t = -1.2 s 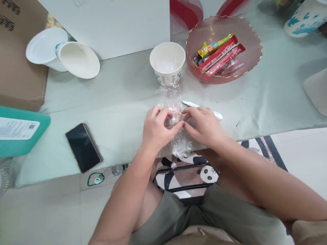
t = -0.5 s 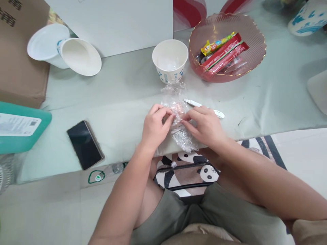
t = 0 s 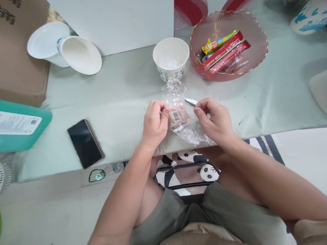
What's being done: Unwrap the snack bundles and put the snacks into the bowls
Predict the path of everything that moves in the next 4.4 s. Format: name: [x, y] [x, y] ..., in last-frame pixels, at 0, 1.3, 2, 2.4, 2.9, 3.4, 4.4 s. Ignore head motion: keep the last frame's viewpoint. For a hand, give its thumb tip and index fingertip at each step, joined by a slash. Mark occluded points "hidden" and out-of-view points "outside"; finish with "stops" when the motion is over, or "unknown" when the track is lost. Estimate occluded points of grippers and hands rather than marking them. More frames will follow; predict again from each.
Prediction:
clear plastic wrap: [180, 117] [161, 110] [158, 114] [161, 124] [158, 118] [159, 117] [166, 128]
right hand: [196, 110]/[195, 112] [187, 112]/[182, 115] [183, 111]/[180, 107] [188, 126]/[176, 117] [191, 131]/[180, 128] [193, 131]/[192, 134] [191, 122]/[184, 122]

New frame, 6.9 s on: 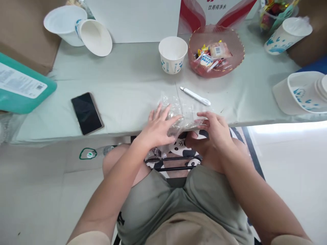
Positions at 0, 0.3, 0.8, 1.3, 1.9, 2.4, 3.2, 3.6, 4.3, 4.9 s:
clear plastic wrap: [181, 117] [196, 153] [205, 155] [191, 151] [193, 161] [199, 169] [198, 170] [191, 165] [187, 170] [190, 175]
left hand: [172, 136]/[179, 118] [171, 141]/[160, 122] [181, 153]/[177, 155] [162, 141]/[160, 145] [161, 164]/[157, 156] [166, 167]/[165, 157] [163, 162]/[160, 155] [156, 174]/[162, 170] [153, 150]/[152, 153] [154, 160]/[148, 150]
right hand: [202, 111]/[198, 116] [214, 150]/[227, 154] [223, 155]/[236, 140] [213, 154]/[217, 141] [221, 167]/[216, 166] [222, 169]/[218, 172] [231, 172]/[227, 174] [220, 176]/[218, 166] [215, 166]/[219, 154] [212, 169]/[216, 153]

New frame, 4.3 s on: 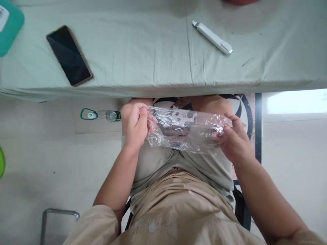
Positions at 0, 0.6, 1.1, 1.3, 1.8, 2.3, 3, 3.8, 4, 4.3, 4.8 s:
clear plastic wrap: [185, 129] [187, 134] [193, 118] [187, 118] [187, 120] [190, 122] [184, 132] [184, 134] [184, 136] [187, 140] [178, 139]
left hand: [147, 103]/[147, 110] [149, 118]/[144, 108] [184, 116]/[178, 121] [175, 117]/[170, 121] [170, 132]/[163, 114] [171, 136]/[177, 135] [176, 125]/[172, 123] [174, 131]/[172, 127] [176, 133]/[174, 128] [176, 132]/[175, 131] [172, 138]/[171, 128]
right hand: [217, 127]/[223, 117] [213, 129]/[221, 113] [236, 112]/[209, 112] [204, 134]/[190, 119] [201, 130]/[210, 116] [201, 143]/[198, 133] [191, 137]/[194, 125] [193, 134]/[188, 127] [192, 134]/[188, 127] [197, 134]/[194, 134] [187, 147]/[183, 139]

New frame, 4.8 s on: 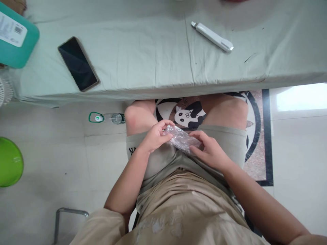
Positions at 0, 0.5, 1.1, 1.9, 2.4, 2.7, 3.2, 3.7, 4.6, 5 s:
clear plastic wrap: [181, 139] [179, 142] [190, 141] [199, 122] [213, 53] outside outside outside outside outside
left hand: [175, 137]/[174, 127] [169, 130]/[177, 120] [186, 146]/[193, 131] [198, 116]/[194, 122] [206, 60]/[217, 53] [179, 26]/[180, 34] [155, 30]/[155, 42] outside/[134, 19] [191, 29]/[181, 45] [255, 38]/[246, 51]
right hand: [191, 147]/[187, 138] [178, 150]/[182, 153] [188, 146]/[184, 138] [201, 124]/[205, 109] unknown

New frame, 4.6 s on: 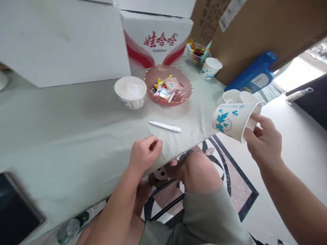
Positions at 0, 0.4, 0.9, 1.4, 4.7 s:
paper cup with blue leaf print: [236, 120] [275, 92] [253, 97] [263, 96] hidden
left hand: [159, 141]/[155, 151] [197, 133]/[196, 139] [263, 91]/[255, 91] [219, 113]/[218, 106] [86, 133]/[94, 133]
right hand: [246, 130]/[248, 114] [283, 108]/[285, 93] [261, 99]/[258, 88] unknown

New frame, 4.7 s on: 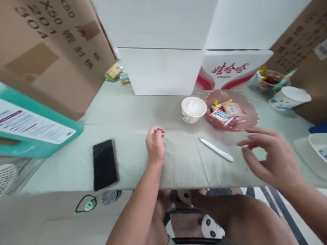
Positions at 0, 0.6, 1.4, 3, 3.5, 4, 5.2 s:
green-edged cracker packet: [114, 71] [114, 71] [114, 71] [114, 71] [115, 81] hidden [112, 129]
teal and yellow snack packets: [125, 79] [125, 79] [125, 79] [128, 84] [129, 86] hidden [141, 135]
left hand: [159, 131]/[162, 132] [140, 132]/[141, 131] [131, 133]/[134, 129] unknown
right hand: [243, 147]/[246, 143] [168, 143]/[166, 141] [143, 128]/[136, 124] [120, 86]/[118, 69] [122, 88]/[119, 75] unknown

